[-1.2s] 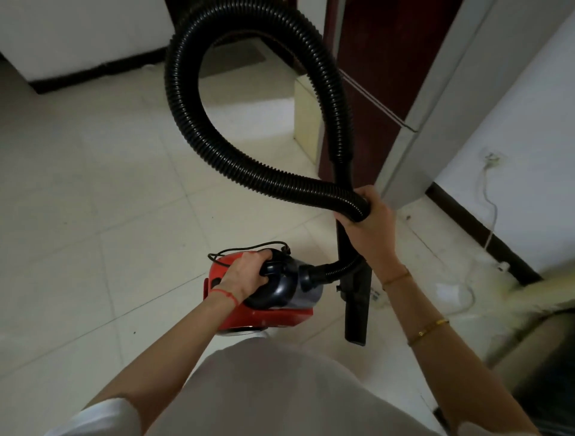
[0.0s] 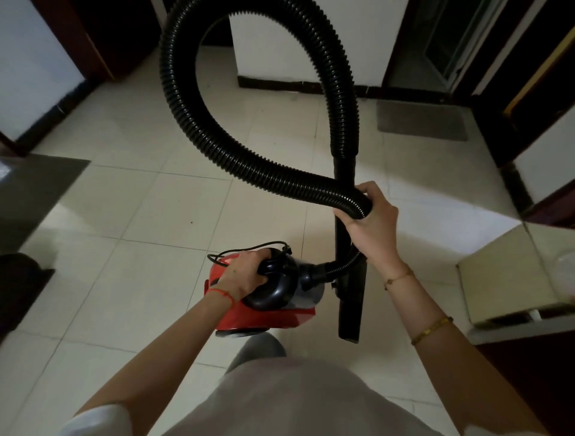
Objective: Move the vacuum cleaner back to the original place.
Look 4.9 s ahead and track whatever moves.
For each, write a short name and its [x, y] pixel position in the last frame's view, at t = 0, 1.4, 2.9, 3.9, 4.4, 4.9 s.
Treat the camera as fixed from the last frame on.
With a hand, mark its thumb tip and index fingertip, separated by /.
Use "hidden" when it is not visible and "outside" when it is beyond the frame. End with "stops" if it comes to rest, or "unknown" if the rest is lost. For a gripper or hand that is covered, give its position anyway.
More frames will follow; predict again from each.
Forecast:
red and black vacuum cleaner with hose: [271, 291] [255, 60] [264, 3] [274, 54] [274, 67] [274, 69]
left hand: [262, 275]/[277, 252] [256, 67]/[260, 61] [265, 13]/[267, 10] [274, 59]/[276, 58] [273, 72]/[276, 70] [276, 73]/[277, 72]
right hand: [333, 205]/[349, 195] [286, 13]/[294, 6] outside [290, 39]/[292, 36] [288, 52]/[291, 49] [288, 56]/[290, 50]

